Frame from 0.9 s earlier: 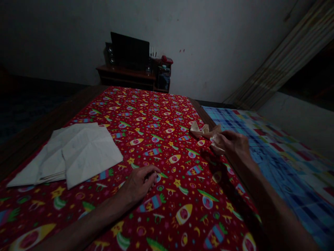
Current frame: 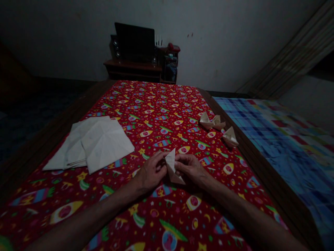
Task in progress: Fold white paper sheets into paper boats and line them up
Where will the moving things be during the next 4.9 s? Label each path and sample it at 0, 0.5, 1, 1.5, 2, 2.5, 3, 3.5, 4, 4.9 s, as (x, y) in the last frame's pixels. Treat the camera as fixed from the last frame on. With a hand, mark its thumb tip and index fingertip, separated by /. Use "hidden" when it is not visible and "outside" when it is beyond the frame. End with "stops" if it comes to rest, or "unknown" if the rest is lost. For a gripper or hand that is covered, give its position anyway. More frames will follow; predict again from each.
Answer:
folded paper boat: (173, 168) (169, 168) (168, 172) (168, 173) (180, 163) (209, 138) (233, 133) (228, 130) (228, 126) (169, 155)
left hand: (167, 166)/(174, 155) (166, 164)/(174, 164) (169, 171)/(168, 154) (166, 170)/(166, 170) (169, 162)/(171, 159) (166, 163)/(171, 162) (165, 165)/(171, 168) (164, 166)/(172, 169) (166, 166)/(173, 168) (169, 161)/(171, 163)
right hand: (173, 164)/(173, 167) (170, 168)/(165, 169) (172, 167)/(168, 167) (173, 168)/(171, 169) (181, 159)/(182, 164) (211, 137)/(212, 141) (241, 130)/(241, 133) (237, 130)/(235, 130) (230, 127)/(230, 130) (174, 161)/(176, 168)

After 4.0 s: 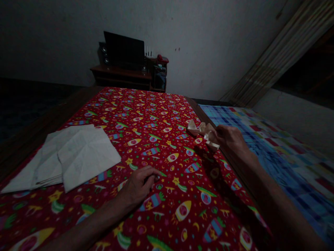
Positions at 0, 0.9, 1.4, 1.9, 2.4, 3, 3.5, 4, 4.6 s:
folded paper boat: (211, 132) (157, 164) (157, 167) (157, 165) (157, 165) (178, 153) (211, 147) (175, 174) (162, 175)
left hand: (154, 176)/(161, 178) (157, 170)/(159, 172) (156, 170)/(157, 175) (157, 169)/(155, 176) (158, 168)/(156, 176) (156, 165)/(157, 170) (158, 169)/(158, 173) (155, 169)/(156, 154) (151, 163)/(156, 159)
right hand: (213, 134)/(214, 137) (162, 170)/(164, 177) (162, 176)/(157, 182) (161, 176)/(162, 181) (163, 176)/(165, 182) (182, 154)/(180, 155) (211, 144)/(209, 148) (177, 172)/(179, 178) (174, 172)/(170, 166)

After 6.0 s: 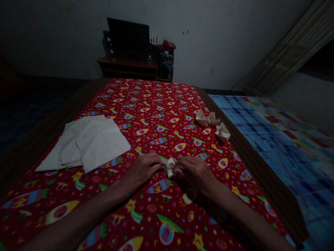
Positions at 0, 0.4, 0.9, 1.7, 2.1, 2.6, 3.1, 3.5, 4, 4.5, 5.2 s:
folded paper boat: (170, 167) (170, 168) (169, 168) (171, 166) (173, 164) (172, 161) (172, 161) (182, 156) (229, 119) (226, 122) (221, 126)
left hand: (164, 165)/(165, 167) (164, 166)/(166, 167) (164, 167)/(166, 168) (165, 165)/(168, 162) (169, 162)/(168, 159) (169, 164)/(167, 156) (171, 167)/(165, 149) (170, 165)/(166, 148) (169, 162)/(170, 156) (203, 142)/(207, 140) (217, 139)/(218, 141)
right hand: (177, 170)/(176, 170) (172, 168)/(171, 168) (173, 167)/(171, 171) (177, 165)/(175, 167) (181, 162)/(177, 163) (177, 167)/(174, 170) (180, 166)/(172, 166) (189, 154)/(185, 158) (234, 120)/(233, 124) unknown

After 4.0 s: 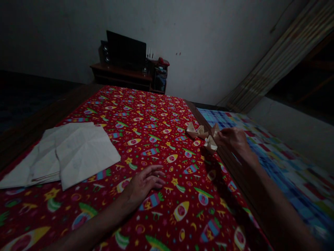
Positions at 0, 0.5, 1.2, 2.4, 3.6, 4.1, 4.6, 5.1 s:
folded paper boat: (216, 132) (213, 135) (210, 139) (206, 139) (206, 141) (206, 141) (205, 139) (206, 138)
left hand: (160, 175)/(162, 168) (193, 153)/(197, 152) (206, 151)/(206, 153) (206, 148)/(207, 150) (200, 143)/(202, 144) (200, 141)/(207, 140) stops

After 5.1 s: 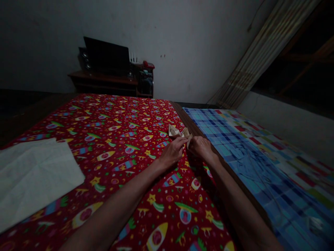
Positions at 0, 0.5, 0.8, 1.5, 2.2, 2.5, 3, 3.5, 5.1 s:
folded paper boat: (189, 142) (191, 143) (193, 147) (193, 147) (193, 147) (193, 147) (193, 147) (193, 147) hidden
left hand: (181, 148)/(190, 142) (164, 174)/(170, 171) (150, 188)/(157, 186) (79, 184)/(82, 166) (66, 186)/(74, 180) (76, 184)/(81, 178) (75, 184)/(80, 176) (63, 190)/(81, 175) (71, 186)/(77, 181)
right hand: (192, 144)/(193, 142) (194, 142)/(195, 143) (198, 137)/(199, 141) (147, 205)/(151, 213) (147, 206)/(152, 214) (147, 206)/(153, 213) (146, 206)/(153, 213) (146, 205)/(152, 212) (174, 147)/(172, 147)

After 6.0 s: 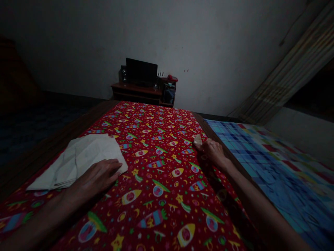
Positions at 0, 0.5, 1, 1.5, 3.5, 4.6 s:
right hand: (203, 147)/(205, 147) (206, 150)/(205, 148) (206, 151)/(205, 152) (205, 151)/(204, 151) (166, 197)/(168, 199) (155, 214)/(155, 213)

